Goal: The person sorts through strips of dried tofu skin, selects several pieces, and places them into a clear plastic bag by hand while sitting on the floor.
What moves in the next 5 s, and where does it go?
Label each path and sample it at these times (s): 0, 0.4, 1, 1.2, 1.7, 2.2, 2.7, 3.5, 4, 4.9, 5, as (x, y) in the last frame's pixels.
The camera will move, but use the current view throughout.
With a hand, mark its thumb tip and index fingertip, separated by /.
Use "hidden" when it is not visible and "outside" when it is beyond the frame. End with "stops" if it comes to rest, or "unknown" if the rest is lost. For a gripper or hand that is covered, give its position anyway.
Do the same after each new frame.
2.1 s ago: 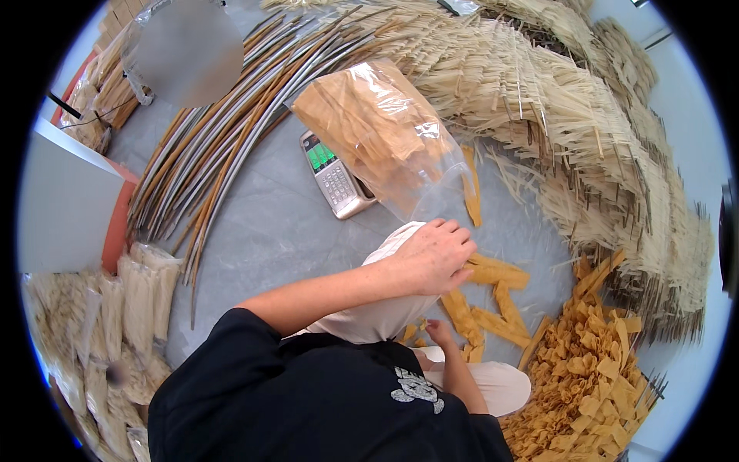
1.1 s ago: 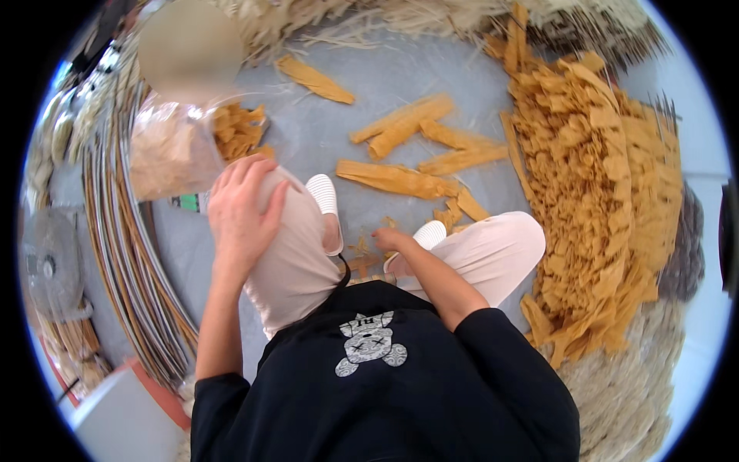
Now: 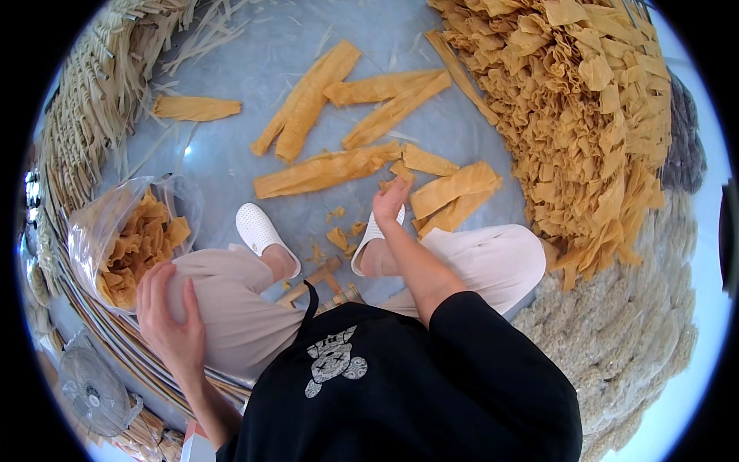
clear plastic zip bag of tofu skin: (131, 243) (131, 243) (131, 243) (131, 243) (131, 243) (131, 243) (117, 251) stops
short dried tofu skin strip: (430, 161) (434, 160) (357, 124) (231, 193) (139, 332) (156, 253) (118, 316) (112, 338) (115, 337) (115, 314) (116, 315)
left hand: (181, 283)/(169, 268) (177, 283)/(166, 271) (193, 286)/(177, 270) (196, 288)/(170, 261) (163, 295)/(149, 269) (150, 278)/(117, 288) (131, 282)/(129, 281) stops
right hand: (384, 192)/(401, 175) (408, 163)/(418, 155) (370, 131)/(366, 132) (278, 170)/(270, 169) (226, 253)/(202, 222) (229, 217)/(223, 200) (150, 254)/(145, 238) (146, 256)/(144, 249) (138, 259)/(137, 252) (144, 243)/(143, 235) (145, 243)/(144, 235)

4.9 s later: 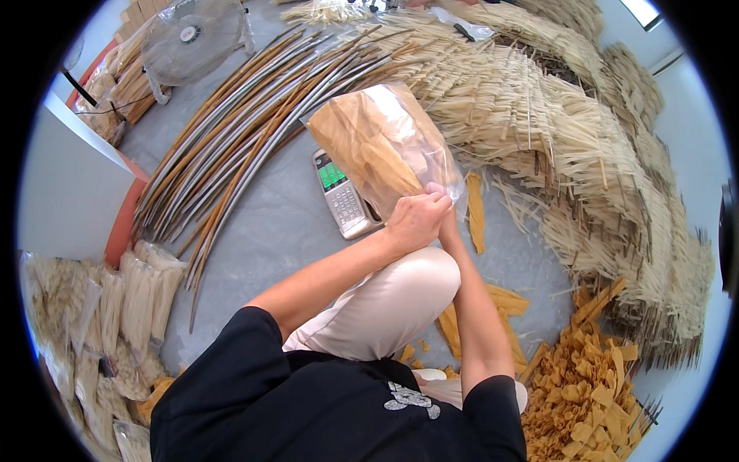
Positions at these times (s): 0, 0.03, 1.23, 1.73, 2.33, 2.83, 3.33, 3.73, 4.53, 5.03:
clear plastic zip bag of tofu skin: (383, 148) (383, 148) (381, 149) (391, 142) (506, 265) (479, 286) (491, 321) (494, 314) (522, 374) (495, 353)
short dried tofu skin strip: (391, 166) (391, 167) (388, 167) hidden hidden hidden hidden (466, 221) (503, 391) (546, 389)
left hand: (448, 211)/(439, 210) (447, 211)/(440, 210) (458, 222)/(461, 180) (434, 190)/(434, 178) (539, 126)/(540, 129) (483, 197)/(480, 198) (488, 233)/(485, 239) (482, 225)/(481, 234) (512, 287)/(530, 273) (464, 323)/(479, 319)
right hand: (417, 197)/(419, 194) (417, 198)/(419, 195) (413, 336)/(412, 336) (407, 337)/(407, 336) (502, 364)/(521, 363) (477, 388)/(515, 396) (460, 304)/(474, 296) (463, 279)/(483, 270) (512, 416)/(531, 414) (539, 406)/(555, 404)

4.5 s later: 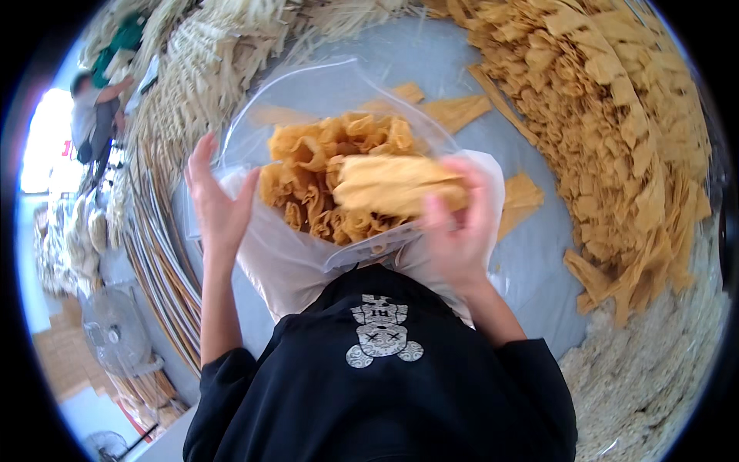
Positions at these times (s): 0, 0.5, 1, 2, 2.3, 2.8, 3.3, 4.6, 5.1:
clear plastic zip bag of tofu skin: (329, 176) (338, 179) (350, 182) (357, 173) (358, 170) (364, 176) (366, 177) (368, 179) (366, 185)
short dried tofu skin strip: (398, 185) (367, 140) (351, 181) (327, 193) (332, 188) (348, 222) (340, 226) (349, 214) (366, 226)
left hand: (237, 162)/(221, 143) (305, 200)/(310, 179) (320, 228)/(327, 215) (326, 228)/(326, 221) (327, 227)/(330, 213) (346, 251)/(337, 236) (346, 255)/(338, 239) (344, 252)/(334, 236) (345, 260)/(336, 242)
right hand: (425, 196)/(439, 164) (407, 154)/(429, 120) (384, 183)/(400, 145) (353, 192)/(327, 174) (371, 187)/(348, 172) (361, 224)/(355, 205) (358, 229)/(347, 209) (351, 232)/(335, 201) (356, 244)/(350, 213)

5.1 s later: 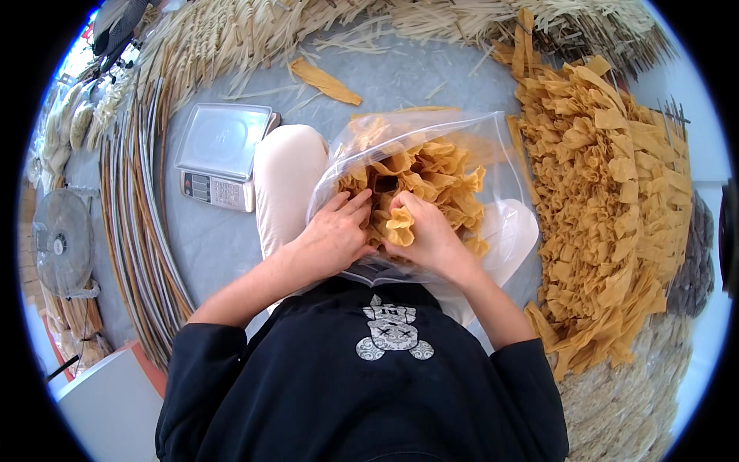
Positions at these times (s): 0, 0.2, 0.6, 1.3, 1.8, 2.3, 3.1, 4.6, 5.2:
short dried tofu skin strip: (400, 225) (398, 231) (395, 258) (388, 236) (396, 235) (379, 238) (384, 229) hidden hidden
left hand: (370, 251)/(363, 231) (364, 241)/(359, 228) (364, 225)/(363, 218) (357, 222)/(354, 218) (360, 221)/(357, 217) (358, 222)/(355, 215) (355, 223)/(352, 217) (335, 150)/(339, 149) (313, 141)/(315, 140)
right hand: (389, 239)/(396, 209) (388, 240)/(397, 214) (383, 263)/(397, 238) (386, 251)/(398, 224) (384, 249)/(394, 219) (379, 251)/(382, 218) (383, 243)/(384, 210) (382, 198)/(391, 162) (412, 247)/(439, 206)

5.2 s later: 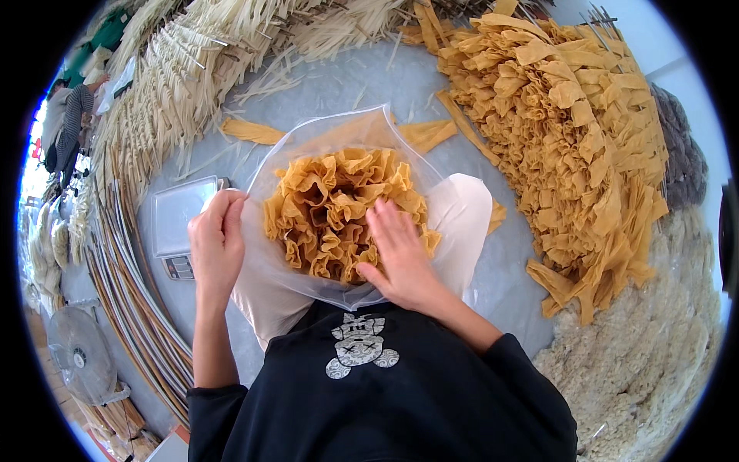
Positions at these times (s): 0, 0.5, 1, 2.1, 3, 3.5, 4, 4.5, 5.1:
clear plastic zip bag of tofu skin: (346, 210) (340, 213) (333, 213) (340, 192) (337, 185) (338, 183) (328, 186) (323, 179) (326, 162)
left hand: (235, 201)/(238, 199) (234, 199)/(236, 199) (252, 184)/(250, 212) (280, 162)/(283, 186) (257, 157)/(258, 175) (268, 150)/(274, 163) (340, 290)/(319, 292) (318, 294)/(307, 302) (309, 289)/(303, 297)
right hand: (366, 258)/(377, 210) (419, 242)/(438, 201) (443, 184)/(433, 195) (425, 180)/(416, 159) (384, 258)/(369, 244) (352, 283)/(347, 281) (358, 265)/(355, 260) (339, 272)/(310, 258) (315, 280)/(311, 274)

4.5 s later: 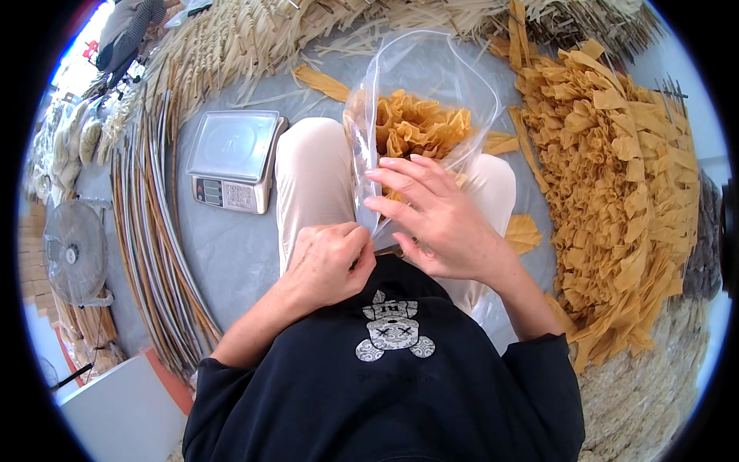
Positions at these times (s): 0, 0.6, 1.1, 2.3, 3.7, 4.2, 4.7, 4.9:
clear plastic zip bag of tofu skin: (418, 136) (421, 123) (409, 138) (420, 173) (415, 186) (406, 189) (406, 189) (409, 184)
left hand: (369, 248)/(356, 252) (362, 240)/(351, 247) (355, 262)/(340, 269) (381, 288)/(367, 292) (376, 290)/(363, 293) (391, 274)/(374, 275) (403, 256)/(405, 195) (402, 245)/(404, 188)
right hand: (404, 230)/(384, 205) (373, 232)/(371, 224) (398, 188)/(393, 184) (402, 246)/(395, 237) (476, 75)/(470, 71) (453, 105)/(444, 114) (425, 142)/(418, 119) (425, 138)/(416, 119)

